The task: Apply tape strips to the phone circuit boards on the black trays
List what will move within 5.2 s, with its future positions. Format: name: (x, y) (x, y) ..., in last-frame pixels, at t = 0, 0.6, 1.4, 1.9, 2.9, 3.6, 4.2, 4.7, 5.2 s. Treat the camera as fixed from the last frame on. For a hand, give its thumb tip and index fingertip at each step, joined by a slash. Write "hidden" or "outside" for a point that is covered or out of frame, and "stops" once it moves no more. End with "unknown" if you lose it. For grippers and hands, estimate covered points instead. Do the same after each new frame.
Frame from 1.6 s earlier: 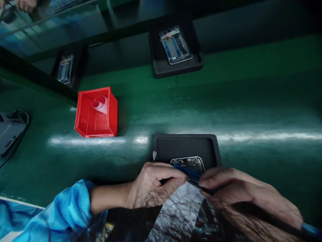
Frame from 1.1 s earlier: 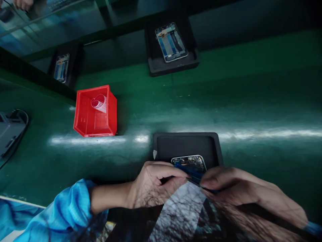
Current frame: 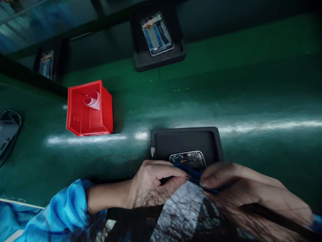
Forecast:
blue and white tape strip sheet: (187, 203) (189, 202) (191, 202) (192, 202) (187, 195) (190, 199) (191, 206) stops
black tweezers: (262, 212) (270, 196) (258, 163) (259, 166) hidden hidden hidden (258, 204) (260, 203)
left hand: (183, 184)/(188, 179) (183, 183)/(189, 179) (180, 187)/(190, 182) (179, 188)/(191, 182) (178, 175)/(185, 170) (183, 190)/(187, 179) (184, 196)/(193, 189) (184, 194)/(193, 190) (181, 193)/(192, 191)
right hand: (224, 198)/(223, 209) (221, 182)/(237, 193) (211, 157)/(224, 163) (211, 158)/(222, 165) (206, 195)/(202, 183) (206, 178)/(196, 167) (211, 181)/(201, 182) (228, 192)/(233, 200) (224, 193)/(228, 206)

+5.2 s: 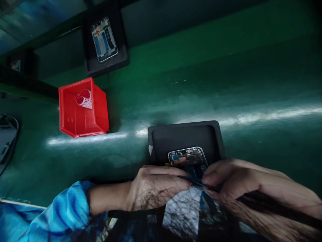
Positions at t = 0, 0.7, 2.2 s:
black tweezers: (264, 204) (263, 214) (280, 170)
right hand: (224, 193)/(229, 207) (225, 200)/(231, 216) (219, 163)/(239, 174)

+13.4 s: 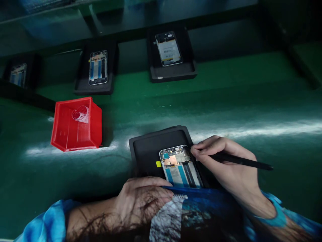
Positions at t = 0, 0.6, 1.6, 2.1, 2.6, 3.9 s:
blue and white tape strip sheet: (176, 212) (175, 215) (166, 208) (162, 205) (162, 215) (166, 211)
black tweezers: (234, 159) (231, 164) hidden hidden outside hidden
black tray with open phone: (166, 160) (166, 160) (179, 180) (208, 115) (241, 40) (214, 63)
right hand: (194, 153)/(203, 157) (195, 155)/(205, 159) (233, 193)/(220, 170) unknown

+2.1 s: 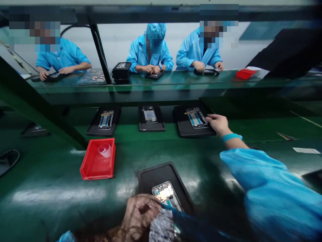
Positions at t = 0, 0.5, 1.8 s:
blue and white tape strip sheet: (169, 225) (169, 236) (172, 233)
black tray with open phone: (189, 154) (195, 120) (185, 129)
left hand: (156, 211)/(157, 212) (165, 227)/(167, 221) (166, 214)/(169, 210)

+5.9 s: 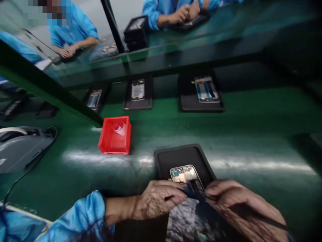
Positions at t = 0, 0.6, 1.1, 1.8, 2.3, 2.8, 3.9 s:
black tweezers: (249, 212) (233, 212) (228, 215) (230, 202) (229, 210) (227, 204) (239, 172)
right hand: (217, 205)/(223, 208) (211, 207)/(209, 211) (208, 208)/(207, 209) (210, 199)/(214, 207) (211, 204)/(208, 212) (205, 194)/(214, 208) (211, 172)/(222, 176)

